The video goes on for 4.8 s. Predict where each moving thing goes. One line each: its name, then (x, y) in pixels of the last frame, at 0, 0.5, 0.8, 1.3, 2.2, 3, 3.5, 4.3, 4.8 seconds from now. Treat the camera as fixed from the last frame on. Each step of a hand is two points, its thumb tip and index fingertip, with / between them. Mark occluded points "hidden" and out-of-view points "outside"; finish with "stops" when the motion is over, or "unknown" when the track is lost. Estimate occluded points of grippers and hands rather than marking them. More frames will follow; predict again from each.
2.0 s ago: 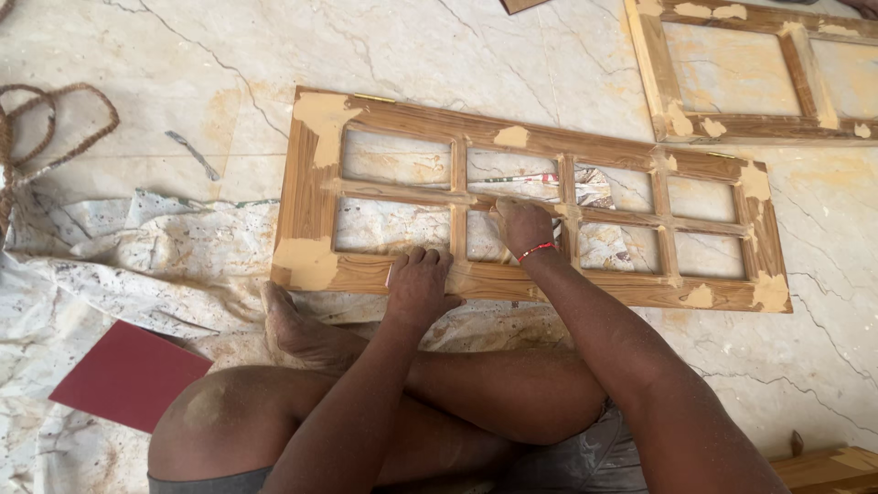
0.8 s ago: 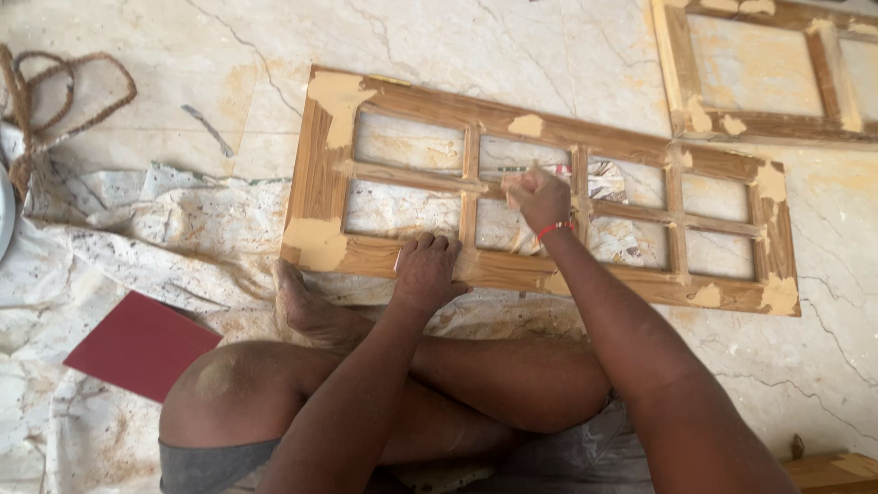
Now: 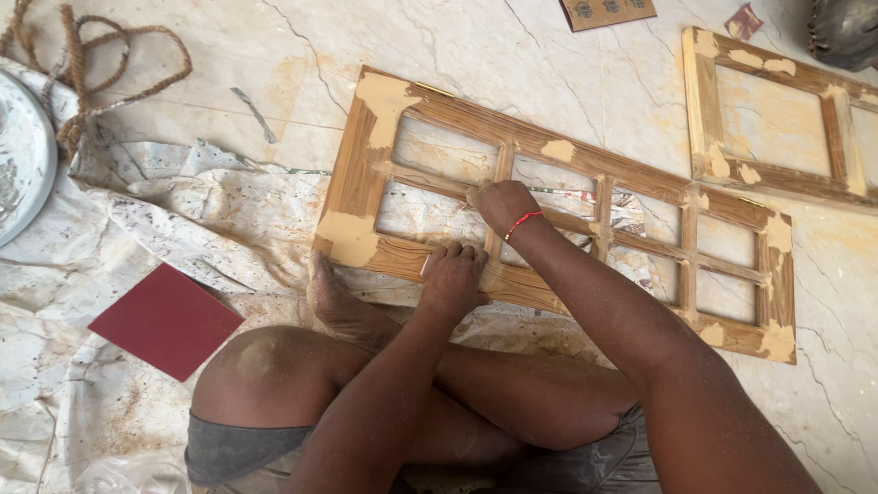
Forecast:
worn folded sandpaper piece: (473, 196) (475, 191) (417, 168) (445, 191) (447, 173) (404, 168) (491, 185) (516, 208) (579, 225)
right hand: (487, 201)/(482, 196) (488, 207)/(484, 200) (413, 184)/(424, 179) (440, 200)/(451, 186) (442, 193)/(447, 186) (404, 182)/(418, 172) (487, 199)/(492, 192) (506, 218)/(520, 208) (575, 237)/(588, 231)

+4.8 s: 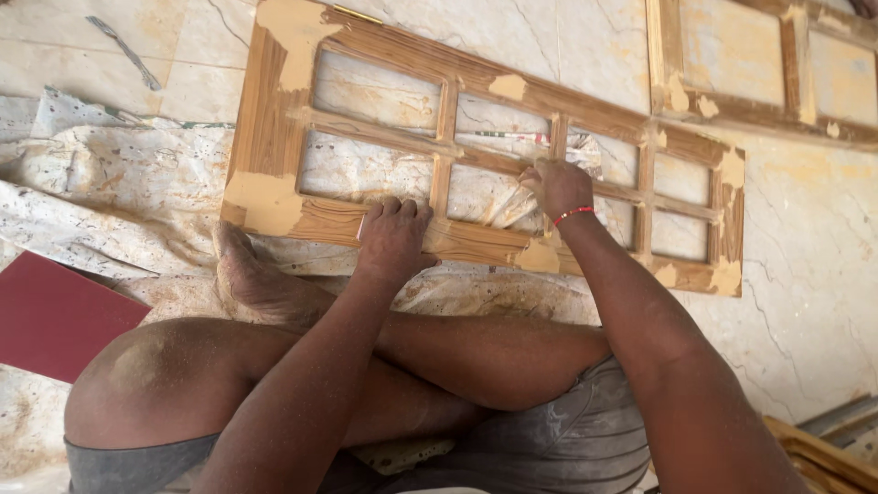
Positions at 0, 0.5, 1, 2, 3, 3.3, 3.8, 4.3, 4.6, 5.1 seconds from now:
worn folded sandpaper piece: (530, 176) (488, 177) (461, 163) (546, 177) (566, 163) (551, 177) (593, 143) (549, 168) (514, 164) (470, 152)
right hand: (525, 189)/(538, 181) (472, 171)/(490, 169) (458, 170)/(473, 175) (547, 188)/(544, 181) (558, 161)/(572, 152) (544, 191)/(552, 185) (579, 148)/(598, 152) (546, 185)/(559, 168) (519, 177)/(527, 161) (474, 167)/(490, 152)

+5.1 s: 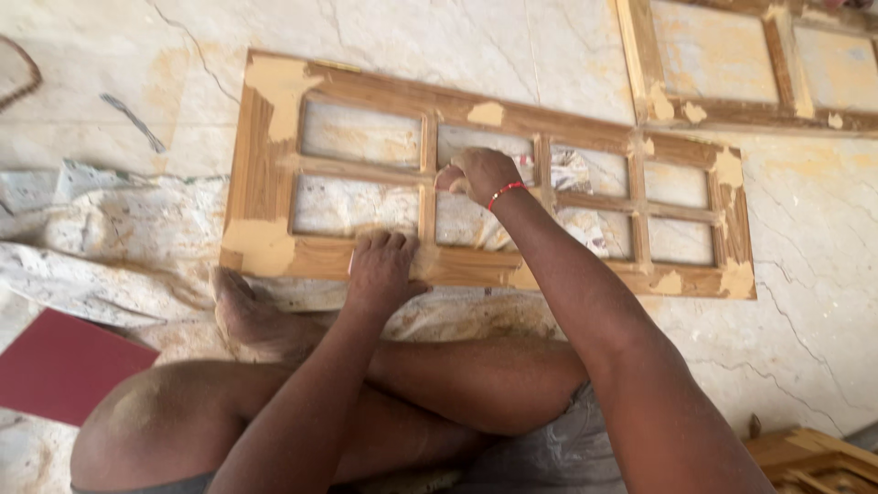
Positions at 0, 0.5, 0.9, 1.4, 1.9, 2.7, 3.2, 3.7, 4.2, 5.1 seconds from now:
worn folded sandpaper piece: (449, 177) (467, 181) (513, 190) (452, 181) (551, 187) (536, 204) (519, 203) (436, 190) (448, 189) (565, 212)
right hand: (453, 191)/(468, 175) (466, 197)/(479, 187) (504, 206)/(519, 197) (452, 190)/(470, 173) (552, 194)/(555, 190) (527, 226)/(536, 193) (517, 230)/(510, 196) (438, 206)/(431, 173) (442, 207)/(444, 184) (562, 220)/(576, 199)

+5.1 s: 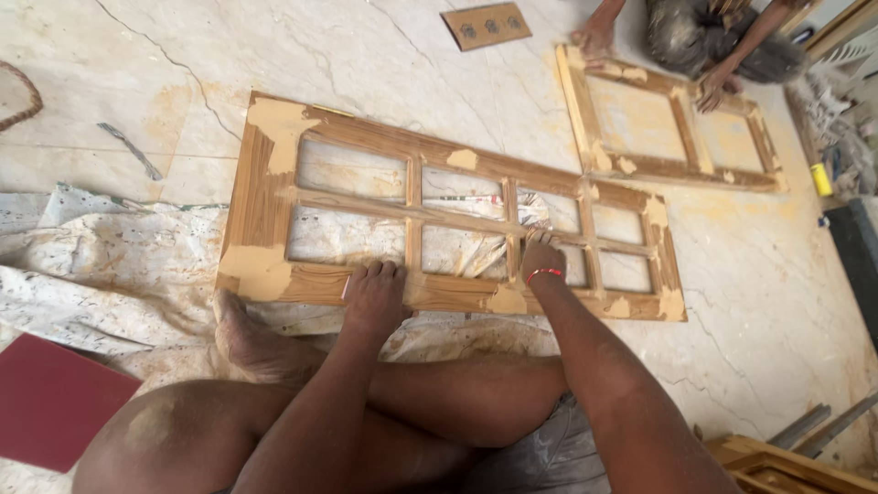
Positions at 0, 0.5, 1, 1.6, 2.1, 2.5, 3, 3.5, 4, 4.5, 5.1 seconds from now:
worn folded sandpaper piece: (532, 237) (539, 239) (524, 240) (515, 246) (523, 269) (523, 259) (527, 240) (527, 227) (528, 234) (525, 249) (519, 244)
right hand: (530, 245)/(541, 226) (552, 241)/(542, 239) (516, 256)/(529, 244) (508, 260)/(522, 247) (520, 273)/(523, 261) (511, 261)/(511, 260) (514, 238)/(517, 240) (515, 229)/(518, 228) (515, 237)/(518, 236) (516, 263)/(529, 257) (522, 249)/(523, 254)

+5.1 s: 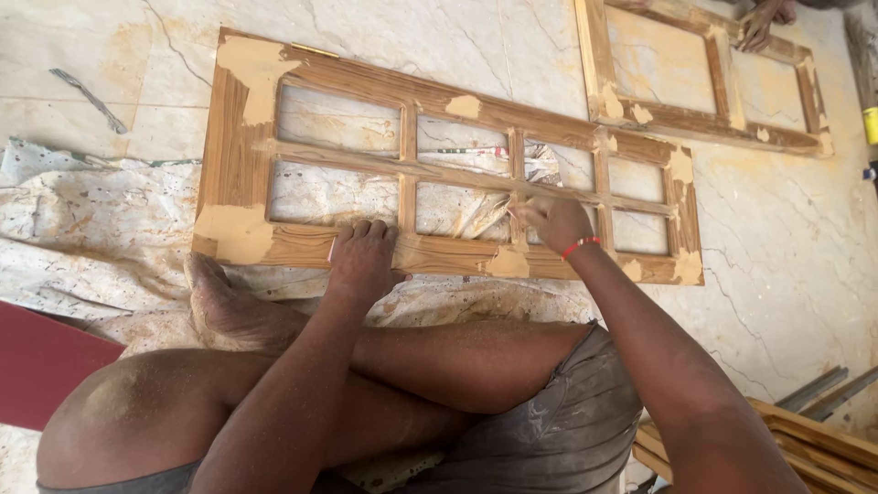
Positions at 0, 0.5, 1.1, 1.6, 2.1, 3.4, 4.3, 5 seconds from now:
worn folded sandpaper piece: (521, 209) (470, 241) (427, 234) (465, 239) (491, 233) (491, 233) (470, 222) (365, 230)
left hand: (409, 281)/(392, 230) (408, 282)/(389, 234) (408, 278)/(389, 228) (406, 282)/(390, 230) (406, 280)/(389, 231) (404, 277)/(386, 235) (403, 265)/(391, 225) (425, 264)/(419, 245)
right hand: (524, 214)/(526, 218) (486, 256)/(477, 242) (449, 250)/(439, 237) (468, 240)/(473, 255) (495, 250)/(487, 247) (499, 248)/(483, 239) (476, 226)/(464, 220) (384, 261)/(367, 238)

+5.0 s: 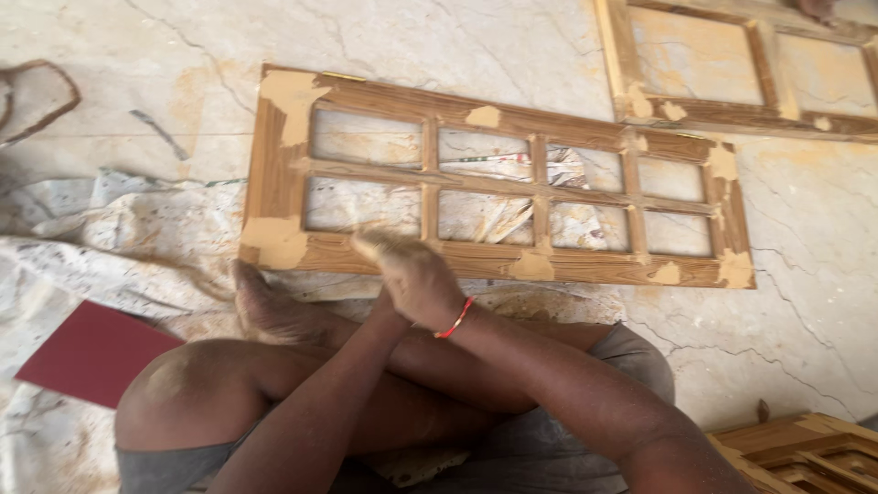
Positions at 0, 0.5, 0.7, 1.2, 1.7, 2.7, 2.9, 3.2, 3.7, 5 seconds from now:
worn folded sandpaper piece: (370, 243) (397, 195) (329, 170) (325, 175) (318, 169) (408, 181) (500, 195) (539, 209) (490, 225) (597, 196)
left hand: (438, 276)/(435, 259) (416, 296)/(397, 271) (392, 288)/(385, 257) (379, 272)/(381, 254) (383, 269)/(384, 257) (376, 268)/(380, 256) (383, 294)/(379, 251) (389, 298)/(381, 240) (285, 208)/(238, 181) (305, 238)/(233, 216)
right hand: (389, 270)/(373, 250) (383, 203)/(389, 195) (325, 184)/(336, 177) (320, 193)/(329, 176) (310, 187)/(329, 172) (403, 174)/(408, 178) (498, 193)/(501, 191) (538, 216)/(539, 219) (491, 223)/(488, 218) (597, 192)/(591, 193)

